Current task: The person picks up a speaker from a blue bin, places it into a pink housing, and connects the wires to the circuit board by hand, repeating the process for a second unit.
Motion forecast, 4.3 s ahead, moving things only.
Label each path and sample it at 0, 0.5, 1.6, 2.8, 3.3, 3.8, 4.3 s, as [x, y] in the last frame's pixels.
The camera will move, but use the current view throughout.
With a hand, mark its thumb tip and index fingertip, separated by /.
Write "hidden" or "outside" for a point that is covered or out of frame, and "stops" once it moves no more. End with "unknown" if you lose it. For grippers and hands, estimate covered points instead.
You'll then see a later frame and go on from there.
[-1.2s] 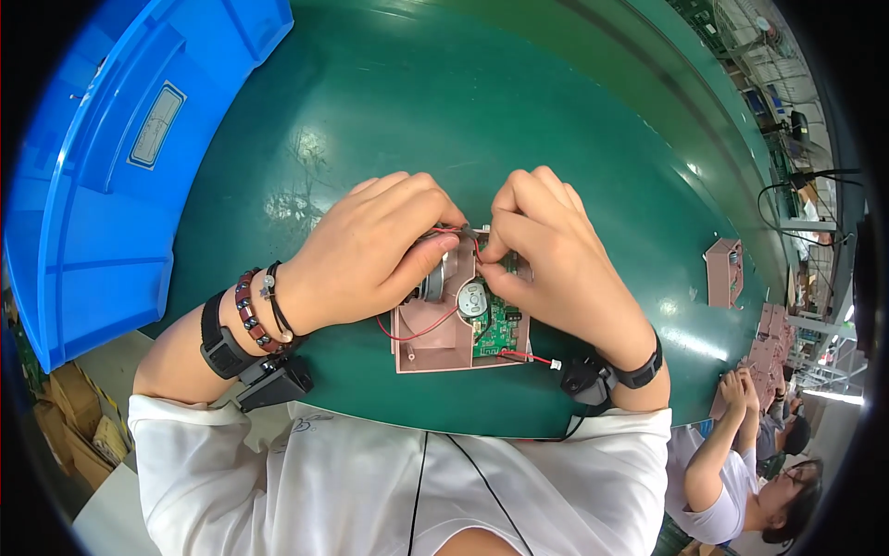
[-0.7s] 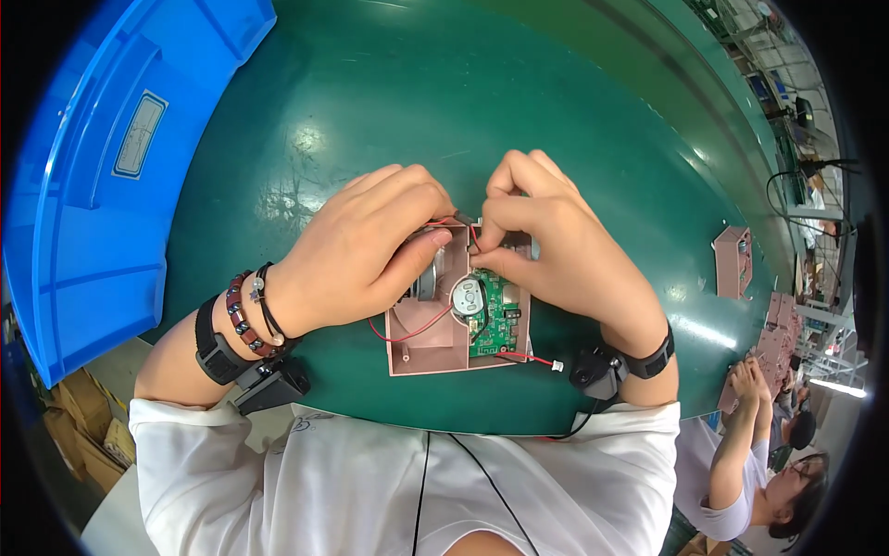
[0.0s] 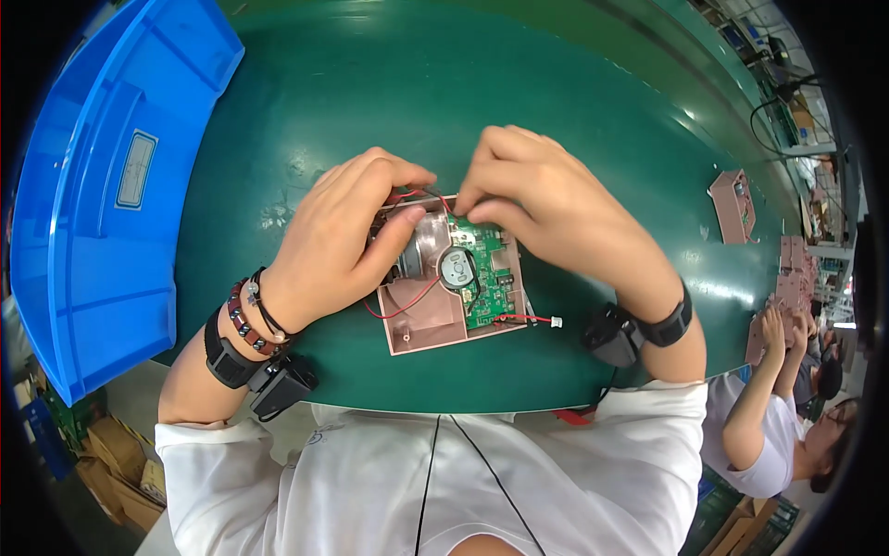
pink housing with speaker and circuit board: [450, 275] [447, 278] [448, 274] [444, 264] [441, 269] [583, 129] [695, 136]
left hand: [411, 212]/[420, 188] [412, 232]/[417, 210] [426, 227]/[424, 218] [399, 248]/[394, 217] [373, 213]/[360, 201] [345, 210]/[344, 224] [376, 240]/[366, 245]
right hand: [471, 225]/[475, 214] [457, 234]/[462, 220] [464, 230]/[471, 217] [443, 350]/[448, 347] [453, 352]/[456, 348] [549, 156]/[552, 153] [686, 139]/[685, 137]

